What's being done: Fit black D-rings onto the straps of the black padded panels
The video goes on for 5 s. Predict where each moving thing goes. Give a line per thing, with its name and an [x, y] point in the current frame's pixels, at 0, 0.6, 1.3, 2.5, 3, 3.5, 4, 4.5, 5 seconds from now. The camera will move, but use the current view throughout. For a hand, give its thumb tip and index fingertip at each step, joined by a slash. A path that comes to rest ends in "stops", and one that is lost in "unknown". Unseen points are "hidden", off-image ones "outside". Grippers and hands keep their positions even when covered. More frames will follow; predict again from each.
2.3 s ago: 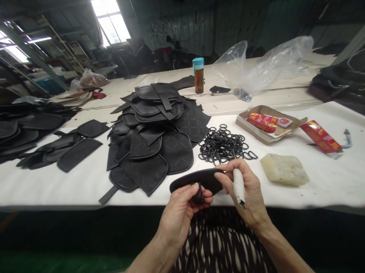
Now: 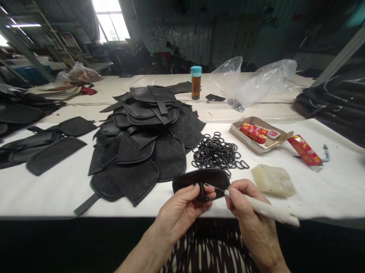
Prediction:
awl with white wrapped handle: [259, 207] [246, 206] [284, 233] hidden hidden hidden [226, 211] [232, 212] [224, 213]
black padded panel with strap: [201, 183] [200, 182] [199, 184] outside outside outside outside hidden hidden
black padded panel with strap: [171, 158] [171, 158] [171, 158] [171, 158] [170, 157] [170, 152] [185, 181] [194, 208] [200, 212]
left hand: [201, 186]/[208, 188] [201, 185]/[208, 188] [199, 185]/[204, 189] [38, 104]/[59, 103] [176, 178]/[173, 167] [177, 174]/[177, 175] [159, 185]/[157, 177] [175, 188]/[181, 185] [198, 180]/[200, 185]
right hand: [231, 189]/[232, 199] [219, 189]/[219, 196] [245, 207]/[246, 208] unknown

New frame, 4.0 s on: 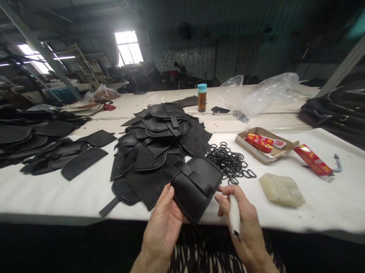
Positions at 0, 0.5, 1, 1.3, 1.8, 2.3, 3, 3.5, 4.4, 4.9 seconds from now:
awl with white wrapped handle: [234, 214] [240, 216] [233, 218] [219, 195] [222, 195] [217, 204] [212, 214] [222, 198] [199, 240] [213, 242]
black padded panel with strap: [196, 187] [204, 213] [211, 218] [203, 220] [205, 223] [207, 230] [202, 230] [206, 222] [200, 198] [199, 193]
black D-ring: hidden hidden hidden hidden hidden [212, 182] [204, 191] [204, 191] [199, 202] [196, 210]
left hand: [174, 189]/[172, 182] [188, 192]/[193, 190] [208, 185]/[210, 190] [201, 187]/[202, 193] [200, 187]/[202, 190] [206, 191]/[208, 196] [204, 194]/[207, 187] [204, 193]/[207, 189] [195, 191]/[196, 201] [199, 194]/[204, 201]
right hand: [219, 196]/[222, 201] [229, 200]/[231, 201] [227, 198]/[226, 201] [224, 183]/[219, 189] [227, 185]/[220, 188] [218, 190]/[211, 188] [212, 200]/[206, 201] [208, 189]/[214, 188] [197, 220]/[193, 234] [208, 217]/[203, 223]

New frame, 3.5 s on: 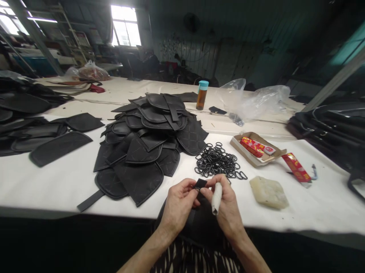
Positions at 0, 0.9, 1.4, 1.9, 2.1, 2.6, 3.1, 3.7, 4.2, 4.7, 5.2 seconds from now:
awl with white wrapped handle: [217, 197] [195, 240] [208, 242] [206, 224] [208, 226] [207, 226] [219, 210] [221, 207] [260, 225] [275, 246] [305, 244]
black padded panel with strap: [197, 220] [194, 197] [191, 192] [192, 198] [191, 198] [192, 200] [192, 199] [190, 200] [192, 199] [192, 198] [191, 195]
black D-ring: [199, 190] [194, 201] [191, 208] hidden hidden hidden [193, 218] [189, 222] [190, 218] [190, 215] [190, 213]
left hand: [200, 191]/[202, 188] [191, 189]/[191, 199] [195, 193]/[199, 199] unknown
right hand: [204, 188]/[210, 187] [195, 220]/[188, 234] [203, 216]/[198, 223] [200, 207]/[202, 209] [201, 208]/[203, 210] [201, 206]/[203, 210] [212, 195]/[216, 194] [208, 190]/[214, 193] [229, 204]/[237, 198] [248, 227]/[235, 215] [264, 210]/[262, 212]

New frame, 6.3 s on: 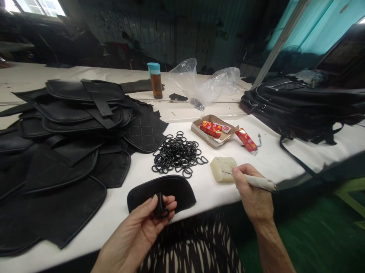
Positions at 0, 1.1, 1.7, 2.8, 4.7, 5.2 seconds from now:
awl with white wrapped handle: [254, 181] [204, 223] [195, 252] [172, 257] hidden hidden
black padded panel with strap: [161, 194] [158, 199] [158, 201] [150, 207] hidden hidden
black D-ring: [161, 213] [161, 217] [158, 221] hidden hidden hidden
left hand: [159, 201]/[165, 198] [157, 203]/[165, 202] [157, 201]/[162, 205] [154, 209]/[162, 217] outside outside/[41, 210]
right hand: [234, 168]/[238, 181] [175, 208]/[177, 215] [170, 231]/[170, 249] [164, 231]/[152, 223] unknown

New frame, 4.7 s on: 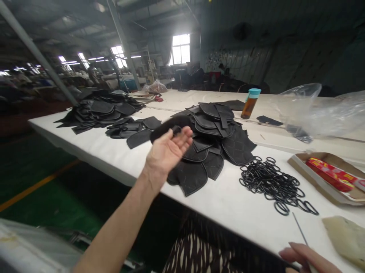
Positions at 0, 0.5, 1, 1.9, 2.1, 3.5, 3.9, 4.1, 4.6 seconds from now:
awl with white wrapped handle: hidden hidden [297, 266] [286, 248] [287, 256] [271, 225] [289, 246] [284, 246] [282, 239]
black padded panel with strap: [190, 177] [190, 177] [209, 172] [245, 209] [251, 224] [244, 235] [248, 234] stops
black D-ring: hidden hidden hidden hidden hidden hidden [272, 219] [272, 219] [274, 228]
left hand: [173, 130]/[182, 129] [176, 173]/[192, 164] [197, 176]/[208, 172] [231, 194]/[234, 180] [254, 197]/[255, 193] [248, 200]/[250, 205] stops

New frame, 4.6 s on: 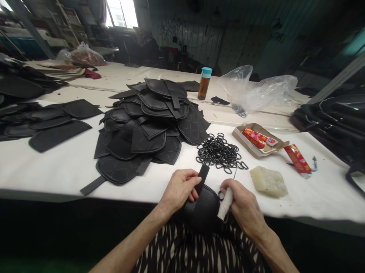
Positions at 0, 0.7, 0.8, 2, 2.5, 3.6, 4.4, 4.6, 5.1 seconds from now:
awl with white wrapped handle: [226, 202] [224, 207] [224, 206] [204, 196] [208, 194] [194, 247] [200, 227] stops
black padded panel with strap: [201, 209] [202, 210] [202, 210] [194, 214] [193, 213] [190, 192] [191, 198] stops
black D-ring: [221, 195] hidden hidden [202, 176] [199, 179] [188, 208] hidden hidden hidden
left hand: [201, 180]/[203, 182] [202, 179]/[203, 182] [202, 180]/[204, 182] [198, 180]/[200, 175] [198, 179]/[201, 177] [190, 187]/[195, 194] [189, 200]/[199, 210] [197, 205]/[203, 214] [196, 203]/[198, 219]
right hand: [231, 195]/[224, 195] [226, 194]/[219, 196] [225, 194]/[218, 196] [215, 182]/[206, 185] [206, 181]/[209, 183] [198, 223]/[190, 240] [198, 209]/[202, 217] [200, 207]/[204, 217] [200, 209]/[205, 221]

